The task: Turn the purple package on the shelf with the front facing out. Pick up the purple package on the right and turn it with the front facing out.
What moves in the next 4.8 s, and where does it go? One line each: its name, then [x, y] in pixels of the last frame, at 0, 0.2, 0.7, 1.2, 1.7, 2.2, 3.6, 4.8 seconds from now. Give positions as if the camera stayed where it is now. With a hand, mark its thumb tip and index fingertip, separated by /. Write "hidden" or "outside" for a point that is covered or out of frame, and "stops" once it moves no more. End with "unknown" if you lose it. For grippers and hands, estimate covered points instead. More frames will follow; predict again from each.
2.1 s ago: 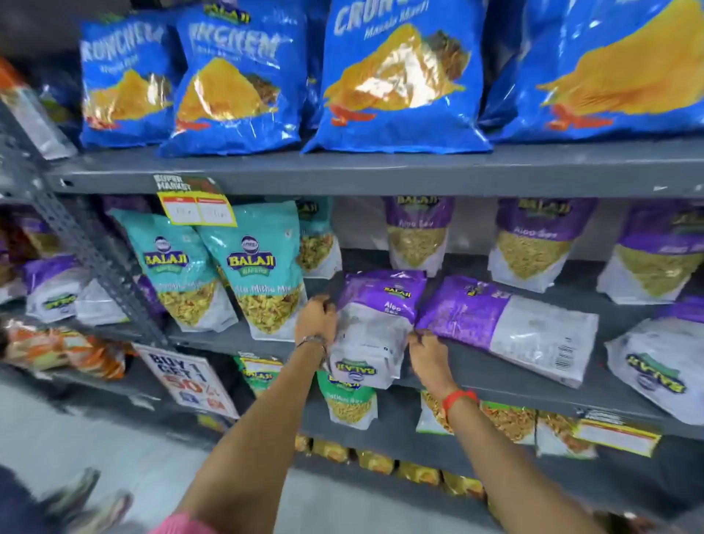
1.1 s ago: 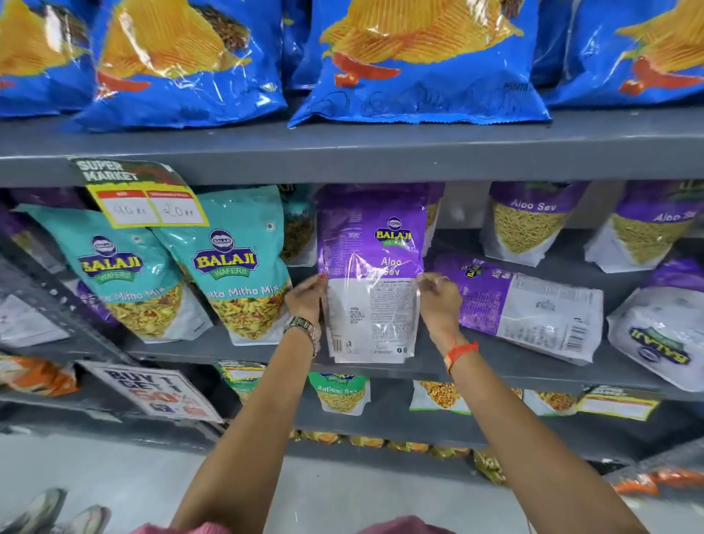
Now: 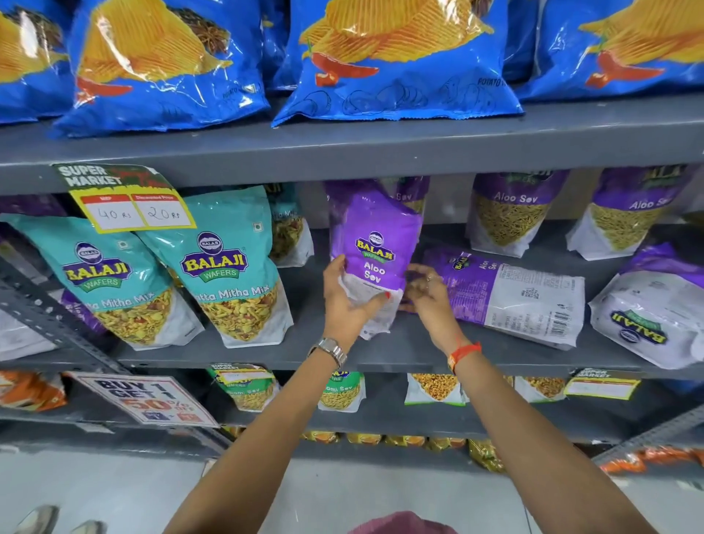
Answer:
purple Balaji Aloo Sev pouch: [374, 255] [365, 243] [344, 253] [348, 252] [350, 253] [352, 264] stops
purple Balaji Aloo Sev pouch: [506, 297] [506, 297] [506, 297] [506, 297] [506, 297] [506, 297] [487, 276] [511, 247]
left hand: [389, 298]/[348, 261] [392, 290]/[352, 254] [316, 270]/[303, 268] [302, 261]/[303, 256] [302, 259]/[317, 267] [302, 286]/[309, 282] [434, 266]/[440, 274] [554, 273]/[504, 239]
right hand: [405, 285]/[404, 270] [377, 298]/[384, 280] [394, 235]/[392, 223] [396, 238]/[394, 239] [392, 251]/[382, 247] [403, 269]/[395, 269] [526, 261]/[517, 255] [549, 277]/[540, 265]

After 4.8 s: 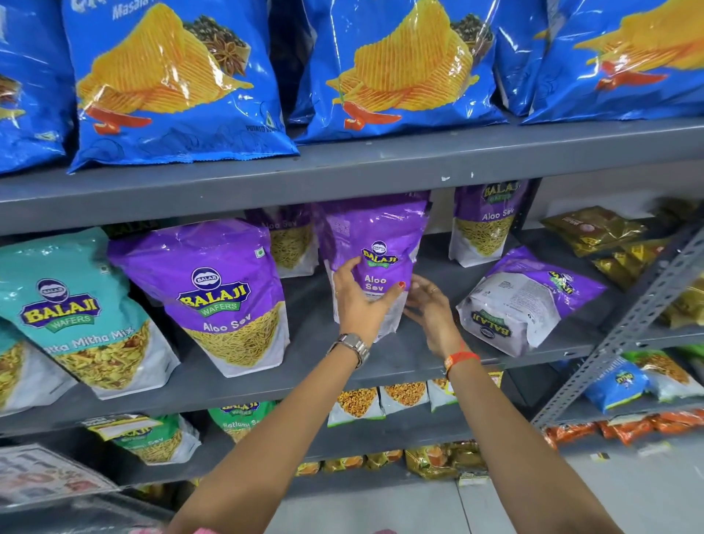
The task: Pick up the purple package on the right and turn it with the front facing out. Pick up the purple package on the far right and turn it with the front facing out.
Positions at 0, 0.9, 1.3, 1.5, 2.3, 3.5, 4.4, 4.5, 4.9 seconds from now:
purple Balaji Aloo Sev pouch: [372, 264] [338, 266] [346, 265] [348, 265] [350, 277] hidden [347, 276] stops
purple Balaji Aloo Sev pouch: [526, 301] [526, 301] [526, 301] [526, 301] [526, 301] [503, 307] [471, 253] [465, 255] [472, 257]
left hand: [401, 285]/[361, 258] [309, 273]/[302, 274] [307, 272]/[301, 270] [306, 270]/[308, 262] [306, 300]/[300, 294] [496, 265]/[504, 276] [440, 250]/[442, 248] [433, 251]/[433, 253] [440, 253]/[442, 252]
right hand: [412, 288]/[406, 277] [381, 239]/[372, 231] [387, 243]/[382, 241] [391, 241]/[384, 242] [389, 281]/[380, 289] [561, 296]/[555, 302] [529, 249]/[531, 243] [527, 246]/[531, 243] [534, 249]/[539, 246]

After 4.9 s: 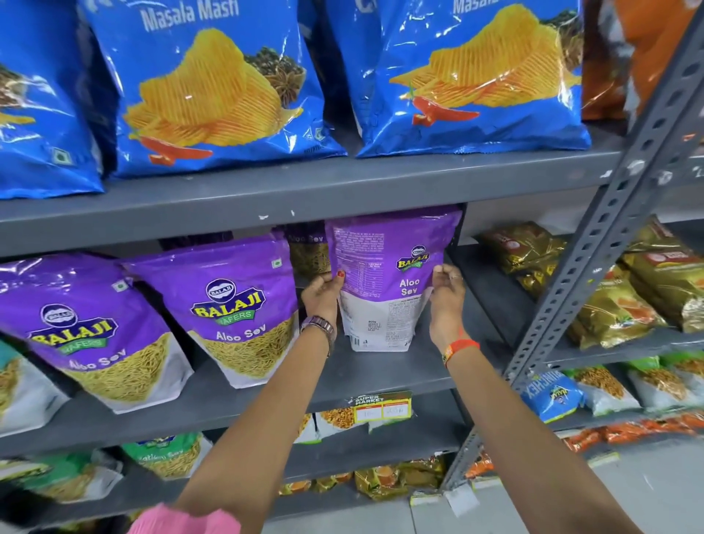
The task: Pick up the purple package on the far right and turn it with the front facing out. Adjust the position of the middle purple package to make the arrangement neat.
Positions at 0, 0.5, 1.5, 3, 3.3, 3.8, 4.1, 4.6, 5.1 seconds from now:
purple Balaji Aloo Sev pouch: [228, 308] [228, 308] [228, 308] [228, 308] [228, 308] [228, 308] [228, 308] [228, 308] [261, 306]
purple Balaji Aloo Sev pouch: [388, 279] [396, 278] [376, 279] [379, 296] [408, 293] [438, 288] [444, 287] stops
left hand: [343, 277]/[344, 276] [422, 315]/[386, 282] [334, 280]/[330, 278] [343, 306]/[348, 304] [373, 305]/[376, 299] [402, 303]/[408, 298] [388, 323]/[371, 303] [212, 340]/[190, 329] [239, 332]/[233, 324]
right hand: [435, 273]/[435, 271] [426, 313]/[444, 289] [421, 252]/[415, 253] [416, 303]/[411, 300] [443, 300]/[438, 300] [474, 296]/[469, 293] [439, 336]/[464, 322] [277, 330]/[311, 302] [287, 318]/[299, 307]

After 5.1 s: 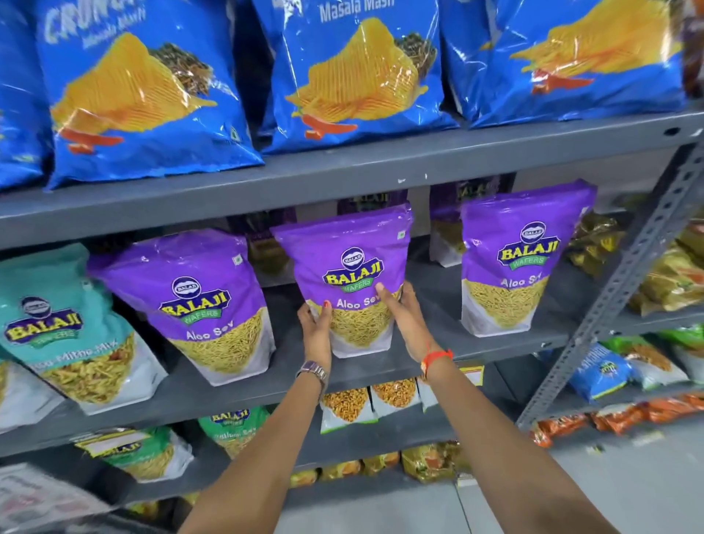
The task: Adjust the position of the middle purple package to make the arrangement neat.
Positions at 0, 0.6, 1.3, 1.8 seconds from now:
purple Balaji Aloo Sev pouch: [198, 306] [198, 306] [206, 306] [218, 309]
purple Balaji Aloo Sev pouch: [352, 279] [365, 280] stops
left hand: [328, 305]/[318, 299] [332, 317]/[315, 308] [146, 326]/[150, 324] [179, 320]/[181, 319]
right hand: [376, 289]/[380, 281] [392, 295]/[414, 291] [232, 318]/[258, 297] [231, 314]/[245, 304]

